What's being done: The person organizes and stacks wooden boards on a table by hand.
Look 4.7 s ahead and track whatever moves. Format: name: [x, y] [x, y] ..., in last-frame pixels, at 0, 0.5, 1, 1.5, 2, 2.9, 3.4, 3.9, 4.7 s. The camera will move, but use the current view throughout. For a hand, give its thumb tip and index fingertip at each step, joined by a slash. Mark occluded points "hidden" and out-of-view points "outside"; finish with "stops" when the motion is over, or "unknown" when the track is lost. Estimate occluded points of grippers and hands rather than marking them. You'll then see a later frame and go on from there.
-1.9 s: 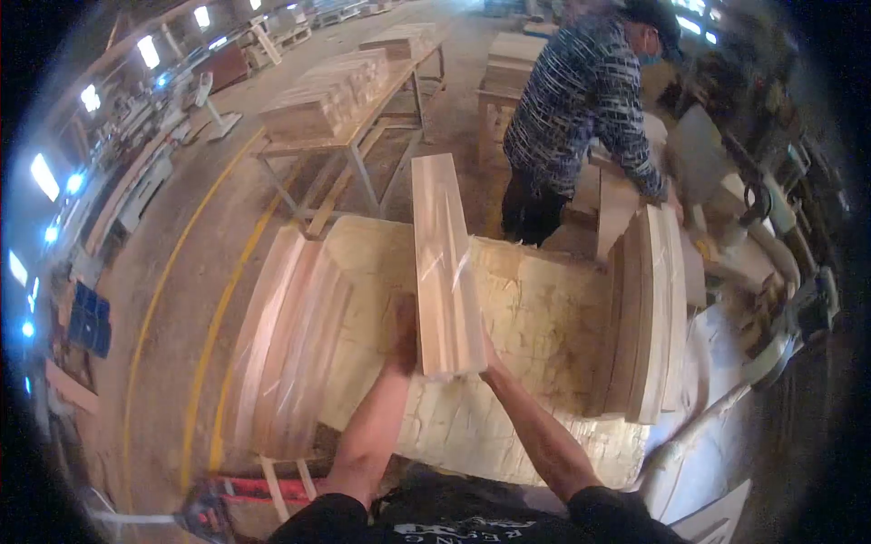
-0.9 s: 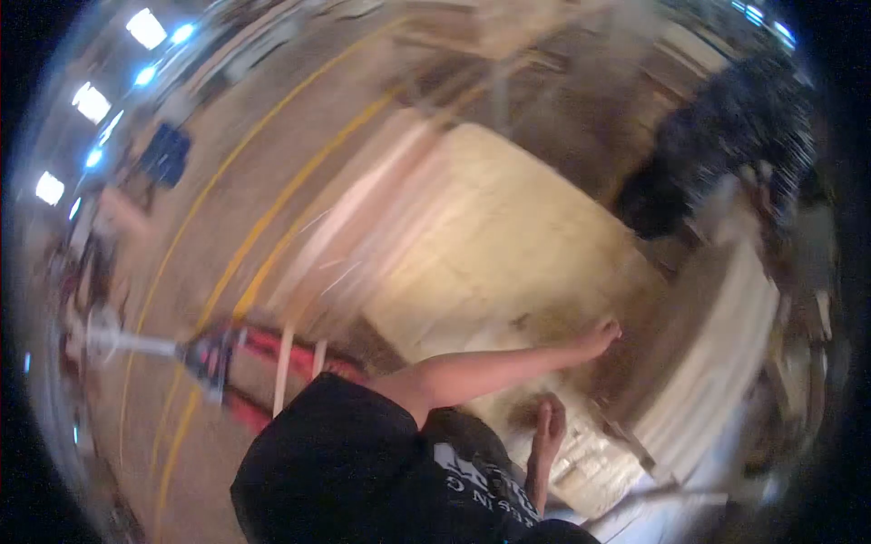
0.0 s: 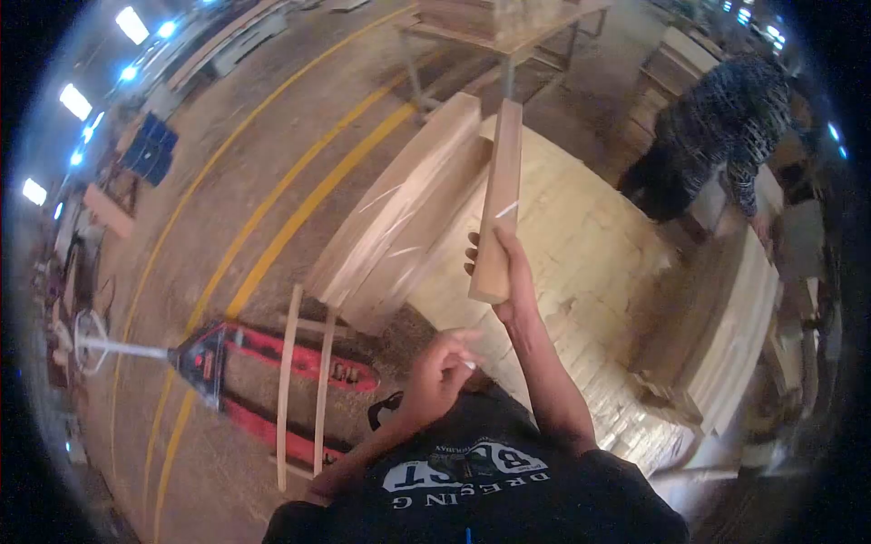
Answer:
small white chalk piece: [470, 364] [443, 340] [419, 317] [389, 342] [459, 329] [403, 348] [399, 341] [452, 334] [420, 347]
chalk-marked wooden board: [499, 201] [527, 232] [595, 215] [590, 221] [590, 221] hidden hidden hidden hidden
chalk-marked wooden board: [415, 238] [415, 238] [415, 238] [415, 238] [512, 227] [608, 214] stops
chalk-marked wooden board: hidden hidden hidden hidden [424, 245] [424, 245] [424, 245] [492, 240] [580, 205]
left hand: [468, 357]/[467, 355] [506, 318]/[504, 314] [414, 316]/[409, 319] [383, 342]/[382, 343] [459, 333]/[452, 330] [403, 344]/[400, 346] [393, 340]/[394, 341] [448, 336]/[445, 332] [416, 346]/[413, 346]
right hand: [503, 226]/[487, 226] [547, 233]/[515, 240] [558, 235]/[588, 231] [439, 284]/[457, 260] [524, 233]/[506, 232] [576, 247]/[604, 242] [470, 279]/[481, 258] [506, 244]/[477, 250] [590, 237]/[559, 228]

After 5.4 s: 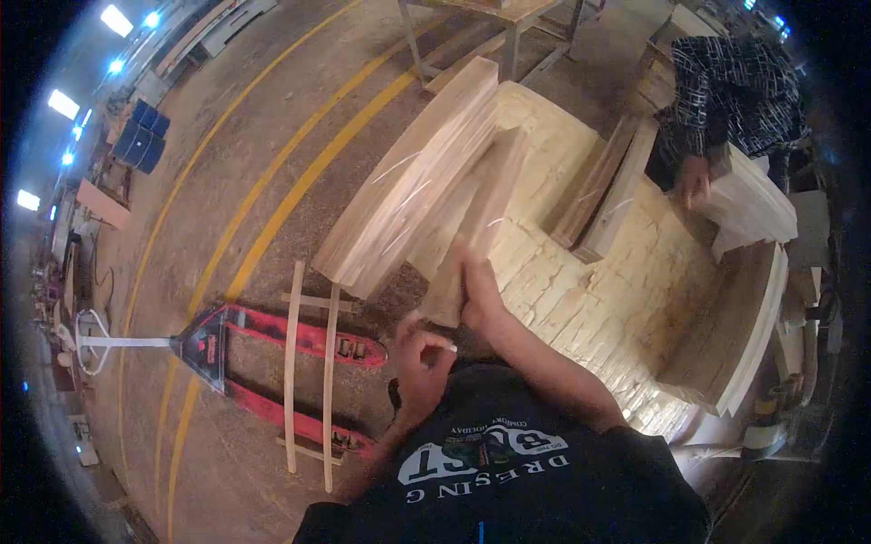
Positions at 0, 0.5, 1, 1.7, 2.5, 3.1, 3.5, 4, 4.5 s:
small white chalk piece: [452, 350] [454, 281] [536, 288] [513, 294] [482, 302] [454, 280] [553, 271] [415, 291] [472, 337]
chalk-marked wooden board: [476, 224] [502, 221] [593, 195] [604, 173] [604, 173] [604, 173] hidden hidden hidden
chalk-marked wooden board: hidden hidden hidden [413, 208] [533, 218] [559, 210] [623, 180] [626, 162] [626, 162]
chalk-marked wooden board: [400, 160] [400, 160] [400, 160] [400, 160] [400, 160] [400, 160] [400, 160] [400, 160] [487, 173]
left hand: [442, 342]/[436, 337] [448, 286]/[441, 287] [533, 278]/[534, 286] [334, 312]/[331, 312] [483, 309]/[476, 303] [449, 280]/[447, 279] [552, 262]/[549, 266] [408, 289]/[403, 283] [469, 335]/[462, 330]
right hand: [465, 239]/[452, 246] [521, 208]/[493, 217] [610, 203]/[572, 199] [460, 240]/[438, 246] [546, 218]/[514, 226] [575, 230]/[533, 228] [626, 209]/[574, 200] [478, 267]/[456, 270] [514, 213]/[477, 206]

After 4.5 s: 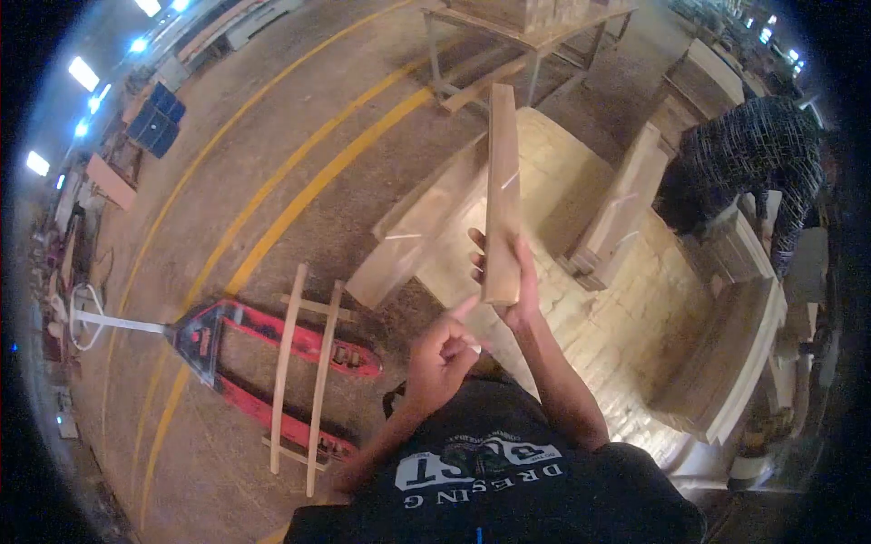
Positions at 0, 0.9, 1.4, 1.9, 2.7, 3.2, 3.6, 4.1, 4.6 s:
small white chalk piece: [476, 350] [443, 243] [361, 307] [476, 350] [527, 294] [425, 275] [413, 314] [389, 316] [478, 343]
chalk-marked wooden board: [502, 194] [602, 206] [620, 199] [620, 199] [620, 199] hidden hidden hidden hidden
chalk-marked wooden board: [433, 190] [433, 190] [425, 215] [495, 212] [529, 216] [627, 208] [642, 204] stops
chalk-marked wooden board: hidden hidden hidden [434, 231] [434, 231] [434, 231] [434, 231] [438, 227] [540, 221]
left hand: [474, 347]/[467, 342] [436, 244]/[429, 241] [358, 304]/[353, 302] [473, 352]/[472, 346] [521, 300]/[519, 295] [421, 277]/[414, 277] [410, 314]/[405, 316] [388, 323]/[384, 319] [477, 343]/[476, 332]
right hand: [525, 234]/[490, 226] [602, 231]/[590, 228] [621, 232]/[656, 224] [517, 246]/[475, 244] [554, 212]/[522, 217] [609, 247]/[624, 233] [621, 220]/[640, 215] [439, 292]/[442, 277] [564, 234]/[533, 216]

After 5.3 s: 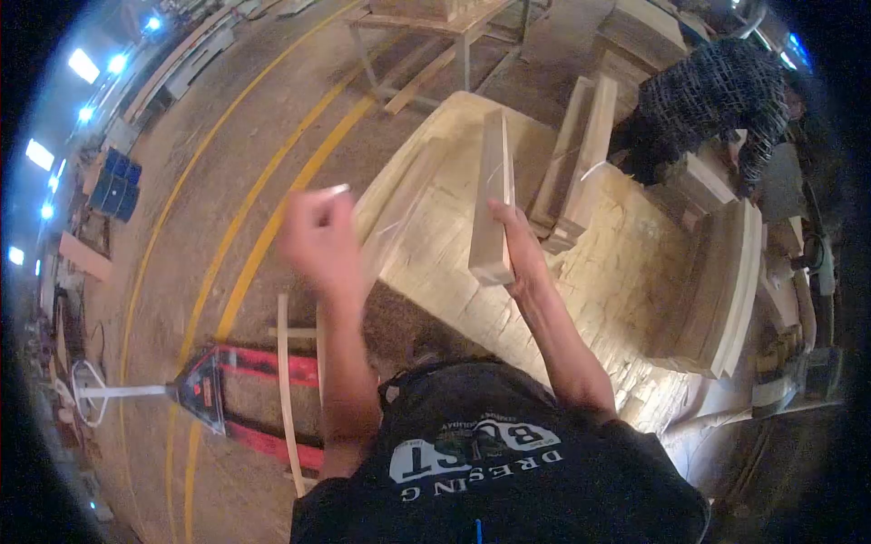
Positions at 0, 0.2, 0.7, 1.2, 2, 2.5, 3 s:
small white chalk piece: [339, 190] [347, 264] [346, 296] [345, 317] [428, 304] [441, 301] hidden
chalk-marked wooden board: [493, 197] [555, 157] [600, 152] [600, 151] [600, 151] [600, 151] hidden
chalk-marked wooden board: [397, 215] [397, 215] [390, 226] [389, 228] [445, 221] [531, 171] [608, 144]
left hand: [345, 198]/[339, 199] [343, 267]/[338, 270] [335, 319]/[333, 322] [344, 316]/[343, 319] [424, 313]/[418, 309] [440, 294]/[441, 293] [530, 237]/[525, 240]
right hand: [497, 202]/[488, 205] [540, 196]/[564, 177] [589, 173]/[634, 158] [402, 317]/[399, 298] [441, 218]/[411, 232] [516, 193]/[503, 197] [512, 295]/[511, 287]

